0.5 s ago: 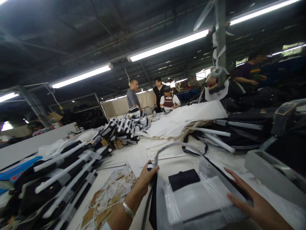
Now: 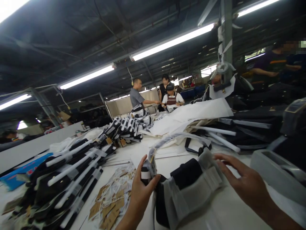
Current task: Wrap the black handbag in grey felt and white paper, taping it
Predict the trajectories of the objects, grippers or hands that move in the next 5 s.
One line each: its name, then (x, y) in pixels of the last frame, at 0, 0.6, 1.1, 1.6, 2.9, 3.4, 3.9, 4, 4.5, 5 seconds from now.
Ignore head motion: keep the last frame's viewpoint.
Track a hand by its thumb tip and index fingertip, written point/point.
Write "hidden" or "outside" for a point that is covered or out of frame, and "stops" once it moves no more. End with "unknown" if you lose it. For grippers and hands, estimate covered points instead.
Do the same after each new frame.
black handbag wrapped in grey felt: (189, 188) (190, 199) (191, 196) (194, 193) (180, 181) (179, 178) (180, 174) (179, 175) (179, 186) (178, 197)
rolled strap in plastic wrap: (146, 172) (145, 162) (174, 157) (174, 159) (155, 161) (152, 164) (157, 164) stops
small paper strip: hidden hidden hidden hidden hidden hidden hidden hidden (232, 172) (204, 174)
left hand: (158, 173)/(145, 156) (149, 155)/(147, 146) (175, 142)/(178, 147) (176, 148)/(179, 148) (151, 152)/(145, 144) (146, 153)/(139, 148) (151, 153)/(146, 149) (151, 153)/(147, 150) (154, 153)/(149, 146) (155, 155)/(155, 146)
right hand: (215, 161)/(213, 153) (176, 140)/(170, 143) (173, 141)/(169, 141) (174, 141)/(175, 143) (213, 150)/(216, 152) (229, 169)/(221, 165) (237, 182)/(235, 189) (235, 182)/(233, 188) (225, 153)/(221, 156) (214, 183)/(209, 187)

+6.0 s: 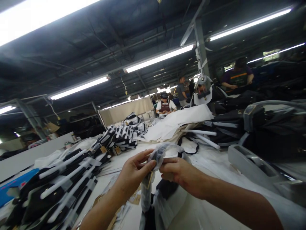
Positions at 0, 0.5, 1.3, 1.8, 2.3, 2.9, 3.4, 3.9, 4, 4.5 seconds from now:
black handbag wrapped in grey felt: (167, 198) (162, 201) (168, 192) (168, 209) (167, 206) (168, 209) (176, 200) (171, 202) (171, 198) (174, 186)
rolled strap in plastic wrap: (157, 163) (157, 163) (157, 158) (161, 161) (164, 157) (160, 158) (162, 155) (160, 155) (160, 157) (160, 161)
small paper strip: hidden hidden (150, 163) (155, 163) (162, 167) (154, 161) (155, 161) (156, 161) (156, 163) (156, 166)
left hand: (159, 161)/(157, 151) (160, 160)/(159, 154) (156, 161)/(155, 162) (160, 163)/(161, 161) (160, 165)/(162, 156) (150, 165)/(152, 155) (167, 171)/(153, 153) (157, 160)/(159, 161) (158, 160)/(158, 163) (158, 164)/(153, 159)
right hand: (158, 169)/(155, 168) (157, 158)/(153, 163) (166, 152)/(157, 161) (162, 162)/(158, 158) (163, 160)/(162, 165) (156, 163)/(157, 165) (159, 164)/(159, 164) (159, 161)/(154, 157) (165, 162)/(159, 161) unknown

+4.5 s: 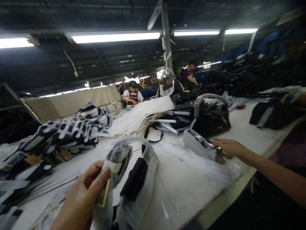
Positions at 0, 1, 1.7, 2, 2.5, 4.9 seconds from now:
black handbag wrapped in grey felt: (136, 185) (135, 184) (125, 217) (129, 213) (129, 199) (143, 163)
rolled strap in plastic wrap: (120, 161) (120, 163) (133, 158) (136, 159) (130, 156) (139, 148)
small paper strip: (114, 168) (115, 169) (122, 168) (128, 170) (121, 169) (139, 144)
piece of clear tape: hidden (217, 157) (122, 170) (129, 171) (121, 169) hidden
left hand: (114, 167)/(112, 159) (117, 166)/(114, 165) (124, 174)/(121, 171) (128, 176)/(126, 173) (121, 171)/(121, 170) (99, 186)/(96, 188)

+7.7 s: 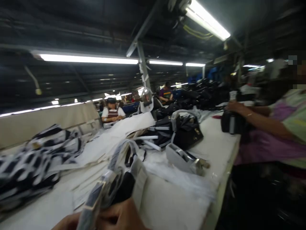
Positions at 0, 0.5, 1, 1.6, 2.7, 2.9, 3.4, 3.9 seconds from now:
black handbag wrapped in grey felt: (122, 188) (122, 188) (122, 188) (122, 188) (116, 214) (118, 211) (123, 202) outside
rolled strap in plastic wrap: (112, 182) (112, 182) (112, 182) (112, 182) hidden hidden (110, 187) (108, 196)

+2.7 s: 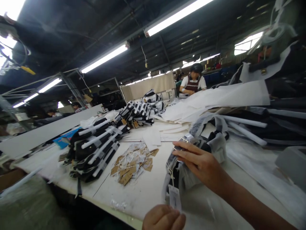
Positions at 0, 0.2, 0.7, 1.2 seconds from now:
black handbag wrapped in grey felt: (196, 163) (201, 163) (196, 160) (202, 185)
hang tag with string: (175, 185) (176, 191) (170, 174) (166, 162)
right hand: (182, 156)/(173, 152) (207, 150)/(199, 144) (218, 142)/(214, 139) (237, 166)/(233, 161)

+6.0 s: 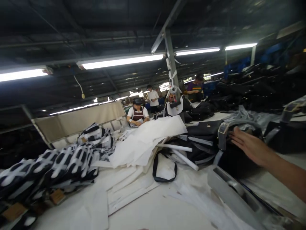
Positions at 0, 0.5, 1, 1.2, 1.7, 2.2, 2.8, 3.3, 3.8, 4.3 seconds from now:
black handbag with gold clasp: (241, 157) (247, 140) (231, 187) outside outside outside outside outside outside outside
right hand: (233, 128)/(227, 130) (251, 83)/(237, 95) (201, 74)/(188, 95) (168, 128)/(161, 134) outside/(97, 225) (169, 193)/(163, 197) outside/(188, 214) outside outside (137, 229)/outside

